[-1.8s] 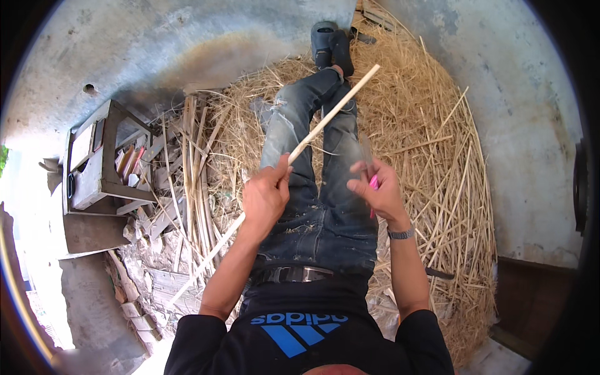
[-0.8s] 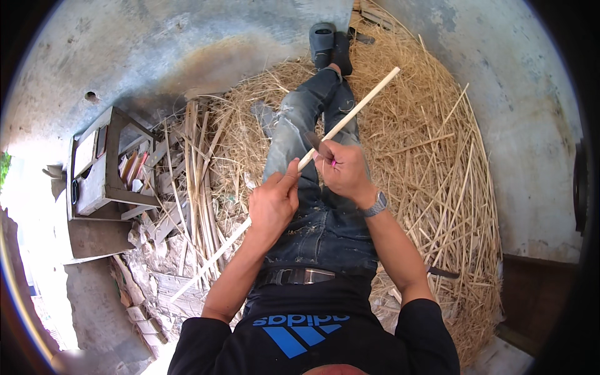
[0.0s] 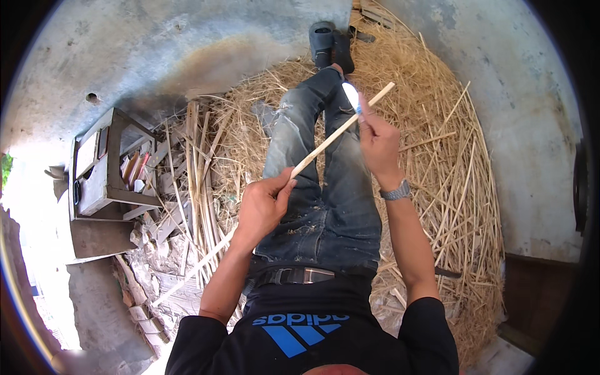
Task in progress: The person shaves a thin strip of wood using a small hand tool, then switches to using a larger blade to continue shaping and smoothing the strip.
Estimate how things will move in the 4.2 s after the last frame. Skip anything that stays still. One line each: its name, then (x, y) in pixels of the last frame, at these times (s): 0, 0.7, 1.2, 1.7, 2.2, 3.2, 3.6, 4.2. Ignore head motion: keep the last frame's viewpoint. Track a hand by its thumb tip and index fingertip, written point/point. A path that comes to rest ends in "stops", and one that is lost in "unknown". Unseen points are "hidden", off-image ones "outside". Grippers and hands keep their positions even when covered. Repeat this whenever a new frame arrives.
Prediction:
long thin bamboo strip: (290, 177) (286, 190) (276, 180) (280, 179) (287, 177) (265, 189) (272, 184) (263, 196)
small knife with pink handle: (360, 112) (314, 168) (342, 162) (323, 167) (316, 162) (330, 126) (291, 168) (309, 141)
left hand: (290, 181)/(286, 171) (290, 193)/(287, 183) (280, 187)/(275, 174) (280, 188)/(280, 170) (286, 189)/(289, 169) (266, 193)/(262, 185) (276, 186)/(272, 182) (263, 197)/(270, 196)
right hand: (359, 123)/(354, 100) (313, 167)/(303, 148) (324, 161)/(328, 139) (305, 161)/(313, 164) (304, 158)/(310, 160) (330, 130)/(326, 111) (295, 171)/(283, 155) (316, 144)/(307, 126)

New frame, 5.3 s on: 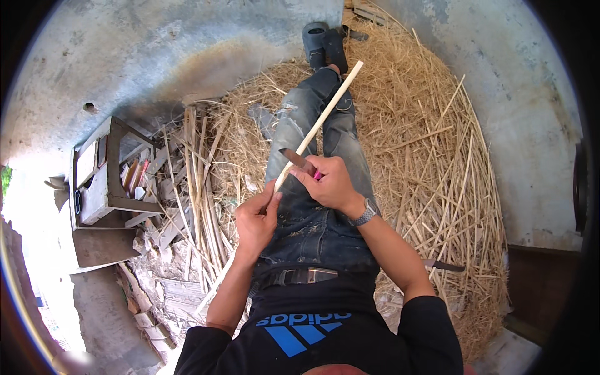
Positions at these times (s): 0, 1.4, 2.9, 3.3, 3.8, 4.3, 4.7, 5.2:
long thin bamboo strip: (276, 187) (285, 192) (273, 199) (272, 200) (269, 199) (267, 202) (273, 196) (267, 193)
small knife with pink handle: (311, 170) (381, 109) (311, 166) (332, 133) (337, 105) (315, 148) (324, 120) (296, 156)
left hand: (277, 196)/(272, 182) (279, 209)/(276, 191) (272, 206)/(268, 202) (272, 207)/(268, 203) (267, 206)/(265, 203) (266, 206)/(263, 203) (271, 204)/(268, 200) (269, 195)/(267, 194)
right hand: (293, 175)/(298, 172) (356, 95)/(354, 110) (311, 157)/(316, 157) (333, 129)/(338, 137) (342, 112)/(343, 119) (313, 145)/(318, 150) (319, 133)/(322, 138) (302, 152)/(305, 155)

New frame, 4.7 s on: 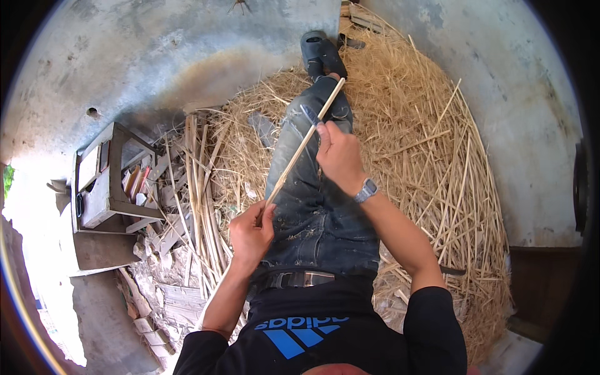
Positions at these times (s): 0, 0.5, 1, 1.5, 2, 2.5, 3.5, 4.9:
long thin bamboo strip: (270, 200) (265, 197) (266, 191) (262, 184) (265, 182) (253, 183) (271, 189) (269, 184)
small knife with pink handle: (320, 126) (293, 161) (282, 164) (319, 150) (298, 161) (340, 131) (303, 146) (309, 133)
left hand: (269, 207)/(266, 204) (266, 199)/(264, 198) (269, 197)/(267, 197) (266, 189)/(265, 190) (265, 189)/(262, 183) (256, 187)/(252, 183) (272, 195)/(271, 198) (271, 189)/(266, 182)
right hand: (315, 138)/(318, 143) (299, 157)/(302, 160) (289, 161)/(290, 163) (295, 155)/(304, 150) (282, 161)/(294, 164) (315, 133)/(325, 134) (306, 141)/(315, 152) (310, 135)/(319, 148)

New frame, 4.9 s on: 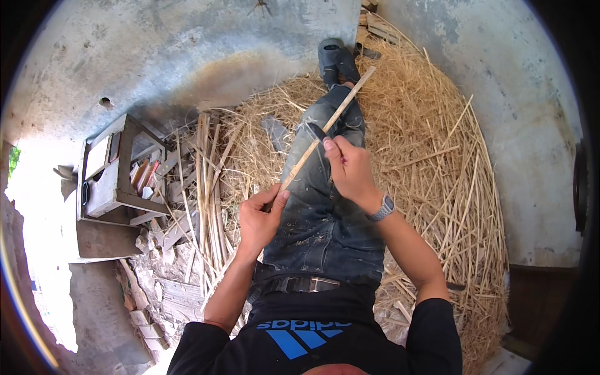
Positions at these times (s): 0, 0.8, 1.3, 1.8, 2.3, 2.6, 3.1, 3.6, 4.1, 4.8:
small knife with pink handle: (326, 141) (331, 131) (296, 181) (302, 167) (329, 144) (327, 167) (343, 159) (320, 175) (334, 173) (320, 202)
right hand: (327, 143)/(334, 156) (322, 147)/(329, 154) (300, 171)/(307, 176) (310, 163)/(318, 169) (321, 150)/(330, 161) (304, 171)/(316, 171) (316, 169)/(328, 168) (303, 178)/(313, 187) (307, 179)/(317, 176) (309, 201)/(318, 202)

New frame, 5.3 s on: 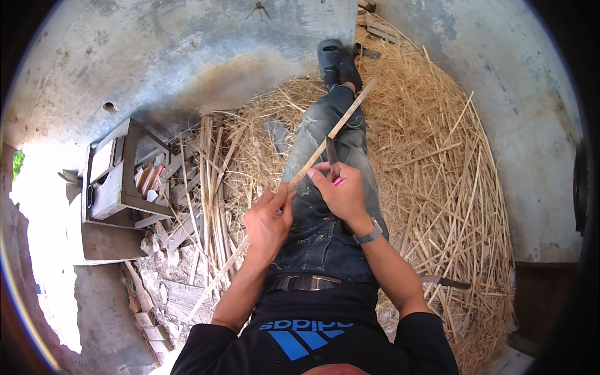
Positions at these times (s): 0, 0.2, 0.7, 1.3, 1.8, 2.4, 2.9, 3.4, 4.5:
small knife with pink handle: (335, 172) (335, 169) (331, 177) (346, 164) (335, 170) (324, 187) (349, 164) (324, 169) (347, 148)
right hand: (311, 173)/(320, 179) (315, 170)/(328, 182) (308, 178)/(314, 180) (325, 164)/(330, 174) (316, 171)/(327, 183) (302, 187)/(314, 192) (338, 153)/(342, 160) (324, 166)/(327, 171) (342, 152)/(354, 166)

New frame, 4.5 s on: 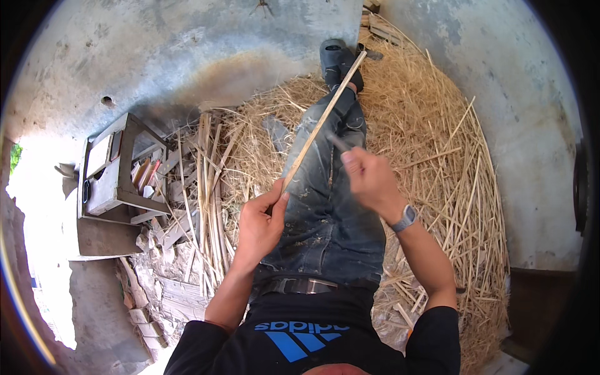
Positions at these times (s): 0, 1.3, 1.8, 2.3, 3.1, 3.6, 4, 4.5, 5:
long thin bamboo strip: (283, 187) (278, 215) (287, 229) (279, 240) (276, 226) (268, 228) (274, 225) stops
small knife with pink handle: (349, 152) (336, 159) (314, 199) (392, 113) (303, 200) (385, 113) (349, 130) (301, 181) (349, 112)
left hand: (285, 196)/(281, 181) (282, 220)/(289, 212) (287, 235)/(296, 231) (280, 244)/(290, 241) (276, 234)/(279, 223) (270, 236)/(270, 222) (275, 233)/(273, 218) (277, 229)/(274, 214) (278, 227)/(276, 212)
right hand: (344, 155)/(355, 169) (334, 162)/(352, 169) (315, 195)/(337, 196) (390, 112)/(393, 135) (314, 182)/(333, 189) (389, 111)/(382, 127) (347, 143)/(339, 122) (322, 171)/(306, 154) (337, 144)/(321, 117)

